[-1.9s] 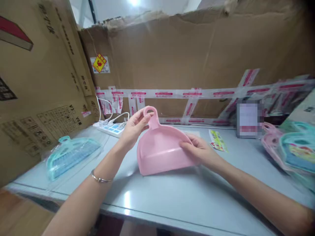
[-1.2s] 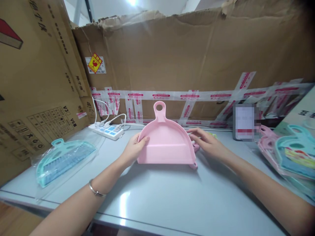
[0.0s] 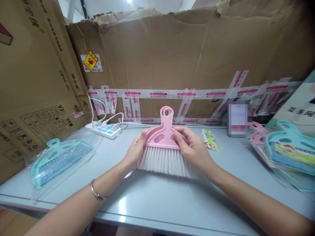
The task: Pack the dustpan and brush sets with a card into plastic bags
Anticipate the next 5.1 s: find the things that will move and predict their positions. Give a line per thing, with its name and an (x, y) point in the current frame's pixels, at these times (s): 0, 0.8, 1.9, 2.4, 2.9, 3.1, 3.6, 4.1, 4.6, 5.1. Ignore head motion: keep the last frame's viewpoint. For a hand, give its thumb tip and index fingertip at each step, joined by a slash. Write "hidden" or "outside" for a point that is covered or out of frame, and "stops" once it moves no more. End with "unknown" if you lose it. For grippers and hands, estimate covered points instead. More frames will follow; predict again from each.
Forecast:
pink dustpan: (162, 141) (168, 152) (165, 151) (165, 154) (169, 156) (168, 155) (167, 156) (167, 155) (161, 145) (160, 143)
pink brush with white bristles: (165, 146) (167, 147) (164, 147) (164, 149) (168, 151) (169, 152) (167, 152) (166, 150) (160, 141) (158, 138)
green and yellow label card: (210, 140) (210, 140) (210, 140) (210, 140) (210, 140) (210, 140) (210, 140) (210, 140) (210, 140) (205, 123)
left hand: (149, 131)/(158, 129) (159, 142)/(159, 134) (157, 140)/(157, 134) (157, 142)/(157, 137) (161, 144)/(161, 140) (162, 145)/(162, 140) (161, 146)/(162, 139) (159, 143)/(159, 142) (152, 136)/(153, 137) (151, 134)/(151, 135)
right hand: (173, 134)/(169, 133) (161, 119)/(163, 124) (162, 124)/(163, 131) (162, 127)/(165, 134) unknown

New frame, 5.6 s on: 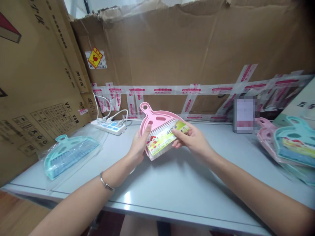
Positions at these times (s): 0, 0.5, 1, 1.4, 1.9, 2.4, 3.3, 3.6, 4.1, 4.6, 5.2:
pink dustpan: (162, 131) (164, 131) (176, 134) (180, 135) (187, 134) (193, 166) (181, 137) (179, 137) (172, 136) (168, 138) (171, 133)
pink brush with white bristles: (160, 127) (162, 126) (174, 130) (178, 131) (185, 129) (189, 161) (178, 133) (177, 132) (170, 132) (167, 134) (169, 130)
green and yellow label card: (166, 138) (168, 136) (179, 138) (185, 135) (194, 132) (200, 161) (186, 143) (183, 140) (173, 142) (171, 142) (171, 136)
clear plastic bag: (72, 149) (72, 149) (72, 149) (79, 146) (137, 112) (172, 146) (157, 125) (166, 128) (166, 130) (166, 134) (171, 136)
left hand: (152, 123)/(154, 124) (162, 135)/(156, 125) (166, 135)/(163, 129) (88, 133)/(82, 135) (130, 123)/(132, 125) (152, 137)/(153, 139) (142, 122)/(143, 123) (164, 134)/(170, 136) (166, 143)/(163, 134) (160, 141)/(162, 139) (167, 148)/(163, 135)
right hand: (169, 130)/(170, 123) (178, 129)/(183, 128) (175, 135)/(177, 129) (181, 133)/(182, 127) (192, 130)/(190, 124) (196, 157)/(191, 151) (185, 141)/(186, 135) (179, 140)/(182, 134) (185, 140)/(187, 143) (184, 140)/(179, 139) (184, 142)/(186, 146)

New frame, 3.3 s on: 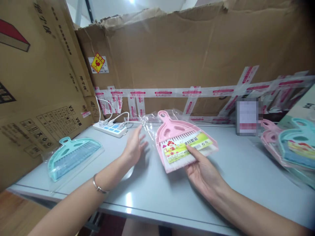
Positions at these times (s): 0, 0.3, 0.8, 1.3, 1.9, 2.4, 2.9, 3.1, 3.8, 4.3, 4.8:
pink dustpan: (181, 140) (179, 140) (172, 139) (169, 141) (171, 136) (173, 130) (176, 134) (176, 131) (173, 131) (174, 130) (170, 134)
pink brush with white bristles: (179, 136) (177, 135) (170, 135) (168, 137) (170, 132) (171, 126) (175, 131) (175, 128) (172, 127) (173, 128) (169, 131)
green and yellow label card: (186, 146) (183, 143) (173, 145) (171, 145) (172, 139) (172, 137) (176, 140) (177, 138) (173, 139) (174, 143) (171, 149)
clear plastic bag: (157, 128) (166, 131) (166, 133) (166, 136) (171, 139) (172, 137) (175, 140) (176, 137) (173, 134) (174, 133) (170, 137)
left hand: (143, 125)/(144, 126) (164, 137)/(171, 139) (166, 146)/(164, 137) (161, 144)/(162, 142) (167, 151)/(164, 138) (166, 146)/(163, 140) (166, 165)/(162, 129) (166, 152)/(167, 139) (157, 135)/(155, 128) (160, 144)/(157, 140) (158, 137)/(158, 138)
right hand: (185, 145)/(186, 138) (180, 143)/(182, 137) (185, 143)/(188, 146) (185, 143)/(180, 142) (185, 145)/(187, 149) (186, 143)/(185, 143) (190, 146)/(189, 137) (189, 145)/(188, 136) (186, 140)/(193, 135) (189, 141)/(192, 134) (186, 142)/(185, 135)

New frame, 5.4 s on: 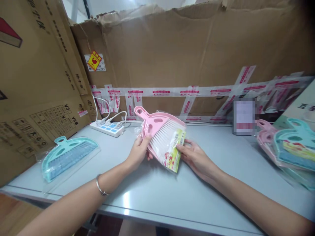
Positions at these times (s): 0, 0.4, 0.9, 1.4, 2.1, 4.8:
pink dustpan: (162, 136) (165, 144) (171, 144) (156, 142) (160, 155) (140, 138)
pink brush with white bristles: (161, 132) (164, 140) (170, 140) (158, 140) (162, 153) (163, 153)
green and yellow label card: (175, 151) (182, 158) (188, 153) (200, 144) (204, 143) (204, 143)
clear plastic bag: (160, 136) (149, 126) (83, 127) (68, 151) stops
teal dustpan: (297, 145) (297, 145) (297, 145) (297, 145) (297, 145) (196, 114)
teal brush with blue bristles: (298, 147) (298, 147) (298, 147) (298, 147) (298, 147) (196, 112)
clear plastic bag: (297, 149) (297, 149) (297, 149) (297, 149) (297, 149) (202, 120)
left hand: (152, 133)/(150, 140) (125, 119)/(131, 127) (87, 119)/(61, 108) (139, 124)/(136, 124) (149, 138)/(145, 128) (179, 110)/(176, 118)
right hand: (175, 144)/(178, 141) (177, 147)/(176, 145) (182, 146)/(179, 141) (191, 141)/(198, 135) (154, 150)/(152, 144) unknown

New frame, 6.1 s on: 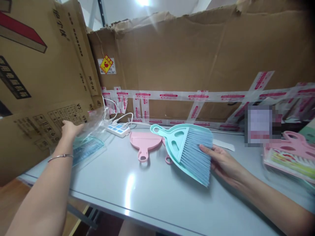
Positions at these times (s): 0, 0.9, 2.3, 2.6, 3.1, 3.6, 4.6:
teal dustpan: (186, 151) (175, 143) (145, 137) stops
teal brush with blue bristles: (186, 147) (182, 141) (185, 142) stops
clear plastic bag: (94, 123) (83, 133) (83, 133) (83, 133) (83, 133) (83, 133) hidden
pink dustpan: (293, 155) (293, 155) (278, 138) (241, 118) (225, 121) (206, 124) (192, 146)
pink brush with white bristles: (294, 152) (294, 152) (278, 134) (242, 116) (224, 118) (204, 120) (190, 143)
green and yellow label card: (292, 162) (292, 162) (278, 150) (240, 134) (231, 187) stops
clear plastic bag: (291, 159) (291, 159) (281, 142) (243, 123) (210, 121) (207, 112) (114, 108)
left hand: (89, 119)/(77, 116) (172, 140)/(164, 124) (150, 137)/(157, 136) (197, 119)/(190, 109) unknown
right hand: (196, 147)/(196, 144) (175, 137)/(175, 136) outside (279, 108)/(285, 108) (227, 127)/(240, 125) (207, 131)/(209, 131) (205, 143)/(202, 138)

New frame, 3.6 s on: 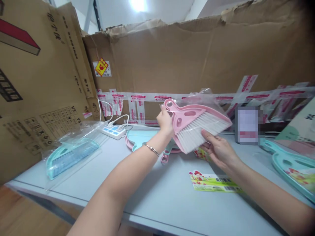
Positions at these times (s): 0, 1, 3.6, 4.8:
pink dustpan: (198, 125) (185, 146) (139, 137) (139, 137)
pink brush with white bristles: (196, 121) (183, 143) (165, 157) (165, 157)
clear plastic bag: (198, 113) (109, 110) (86, 126) (86, 126)
bagged teal dustpan set with card: (297, 172) (297, 172) (280, 147) (183, 130)
left hand: (163, 105)/(172, 110) (98, 108)/(100, 110) (163, 131)/(164, 132) (158, 116)/(168, 127)
right hand: (199, 131)/(201, 131) (197, 142)/(194, 138) (295, 129)/(296, 132) (189, 138)/(189, 135)

